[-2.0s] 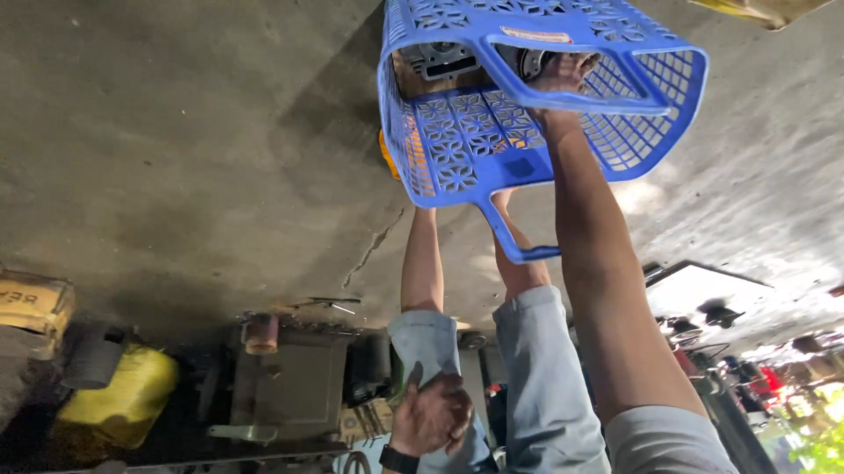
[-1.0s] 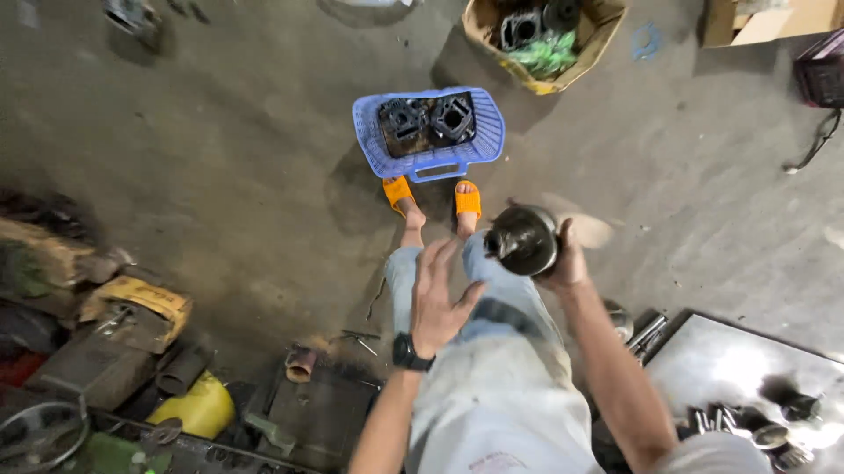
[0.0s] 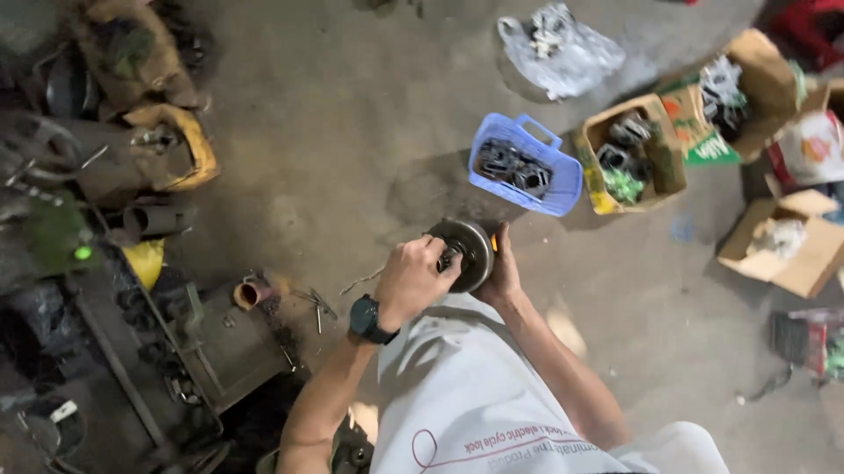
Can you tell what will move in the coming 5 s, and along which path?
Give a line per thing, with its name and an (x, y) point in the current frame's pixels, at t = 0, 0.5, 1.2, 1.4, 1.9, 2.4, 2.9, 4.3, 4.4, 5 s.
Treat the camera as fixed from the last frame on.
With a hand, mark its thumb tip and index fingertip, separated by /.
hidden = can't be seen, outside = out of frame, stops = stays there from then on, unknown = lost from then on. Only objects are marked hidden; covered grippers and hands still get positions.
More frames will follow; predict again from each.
round metal clutch drum: (458, 255) (235, 267) outside outside outside outside outside outside outside outside
clutch shoe assembly with springs: hidden (422, 271) (372, 141) (344, 47) outside outside outside outside outside outside
left hand: (457, 256)/(443, 253) (262, 249)/(284, 229) (144, 95)/(132, 96) outside outside outside outside outside outside outside
right hand: (503, 226)/(463, 228) (447, 244)/(421, 244) (387, 112)/(372, 117) (362, 17)/(345, 26) outside outside outside outside outside outside

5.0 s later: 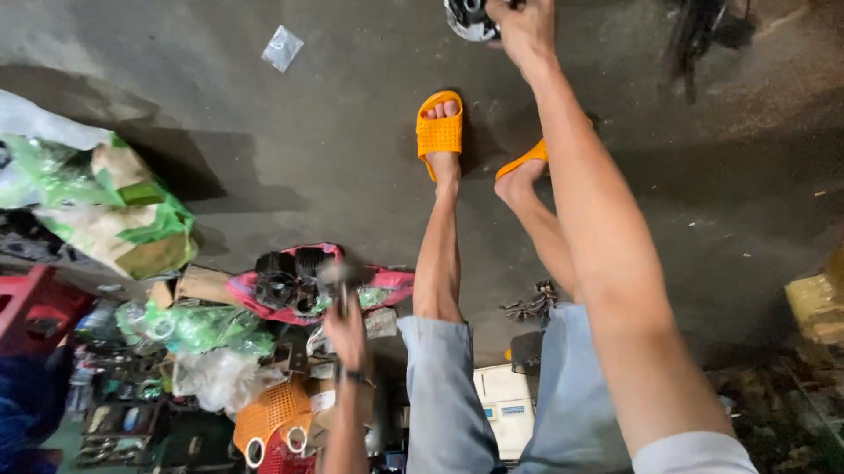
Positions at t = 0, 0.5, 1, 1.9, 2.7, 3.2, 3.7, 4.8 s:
round metal clutch drum: (342, 276) hidden hidden hidden hidden outside stops
clutch shoe assembly with springs: (475, 11) (542, 40) (629, 192) (756, 309) (690, 390) (577, 127) (584, 174) (571, 161)
left hand: (351, 294)/(356, 310) outside (628, 284)/(573, 137) (777, 389)/(733, 266) outside/(672, 337) (562, 217)/(539, 60) (559, 237)/(555, 121) (517, 148)/(537, 110)
right hand: (487, 9)/outside (550, 47)/(556, 46) (664, 204)/(671, 210) (817, 332)/(792, 298) (667, 452)/(788, 299) (567, 197)/(653, 45) (553, 224)/(656, 98) (550, 226)/(690, 186)

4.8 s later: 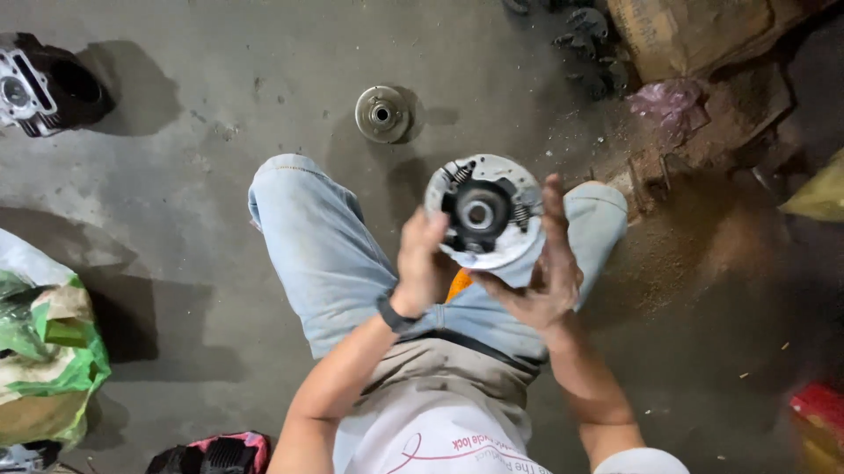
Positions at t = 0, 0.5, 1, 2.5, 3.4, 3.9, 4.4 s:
clutch shoe assembly with springs: (483, 212) (492, 246) (498, 262) (493, 255) (502, 258) (496, 252) (517, 243)
left hand: (445, 208)/(458, 191) (465, 223)/(457, 240) (470, 237)/(472, 249) (477, 251)/(474, 256) (482, 264)/(487, 238) (474, 258)/(480, 231) (474, 261)/(473, 233)
right hand: (477, 268)/(556, 206) (481, 315)/(514, 185) (483, 319)/(530, 215) (514, 316)/(546, 200) (520, 269)/(532, 247) (516, 263)/(526, 242) (541, 251)/(553, 227)

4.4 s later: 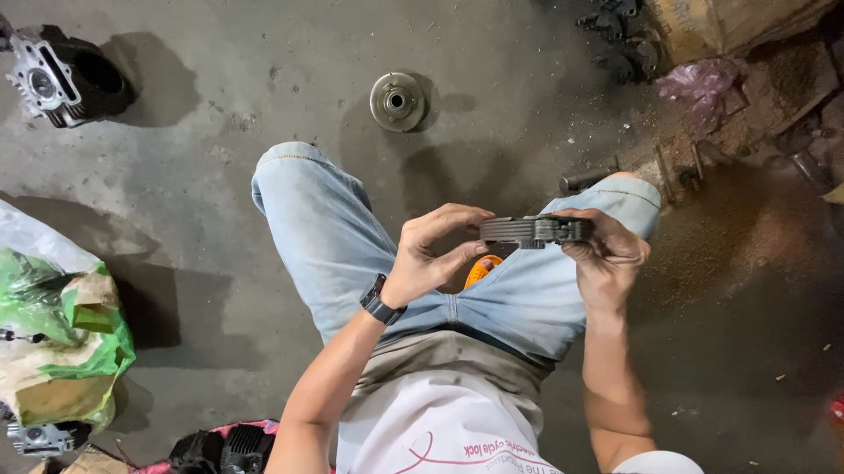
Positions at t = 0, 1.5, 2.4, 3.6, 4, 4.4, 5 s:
clutch shoe assembly with springs: (534, 230) (491, 227) (511, 251) hidden hidden hidden hidden
left hand: (488, 248)/(487, 219) (451, 217)/(461, 226) (492, 214)/(488, 236) unknown
right hand: (560, 239)/(573, 214) (498, 278)/(519, 271) (496, 308)/(533, 201) unknown

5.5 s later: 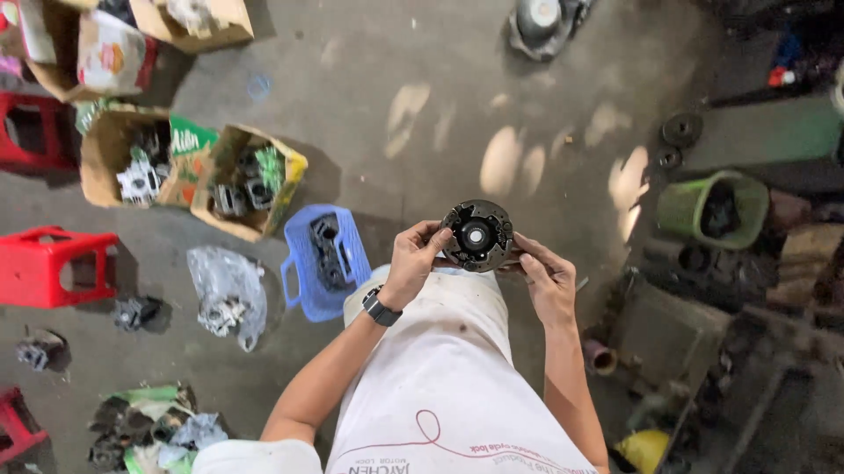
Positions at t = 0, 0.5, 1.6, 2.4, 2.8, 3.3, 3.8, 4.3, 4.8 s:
clutch shoe assembly with springs: (476, 236) outside outside outside outside outside outside outside outside
left hand: (447, 229)/(453, 228) outside outside outside outside outside outside outside outside
right hand: (523, 255)/(515, 236) outside outside outside outside outside outside outside outside

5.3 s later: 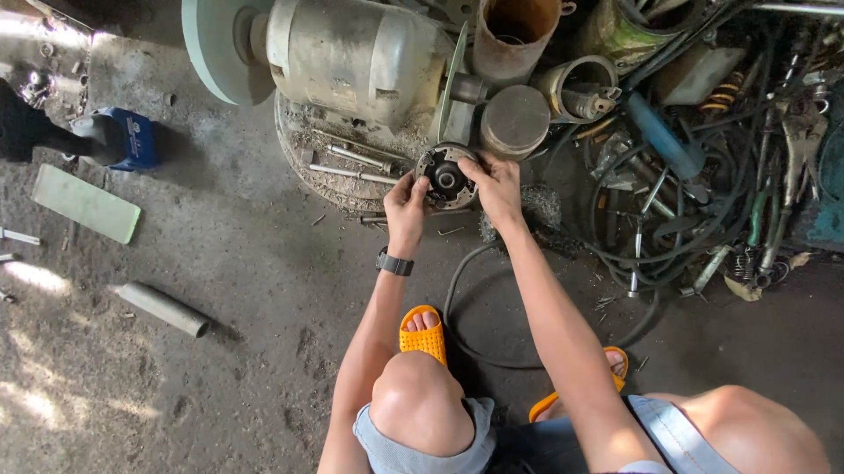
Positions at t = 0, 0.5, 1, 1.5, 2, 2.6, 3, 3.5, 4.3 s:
clutch shoe assembly with springs: (447, 176) (445, 176) (446, 174) (446, 174) (444, 174) (445, 173) (446, 172) (456, 172) (464, 212)
left hand: (424, 177)/(421, 173) (420, 178)/(416, 174) (421, 175)/(417, 172) (420, 175)/(419, 174) (419, 176)/(417, 172) (419, 174)/(418, 172) (420, 174)/(418, 171) (430, 175)/(425, 171) (410, 210)/(410, 205)
right hand: (458, 153)/(458, 155) (455, 153)/(456, 161) (461, 153)/(462, 164) (462, 154)/(465, 165) (463, 151)/(462, 156) (470, 154)/(469, 160) (463, 147)/(461, 157) (459, 148)/(462, 159) (484, 216)/(480, 195)

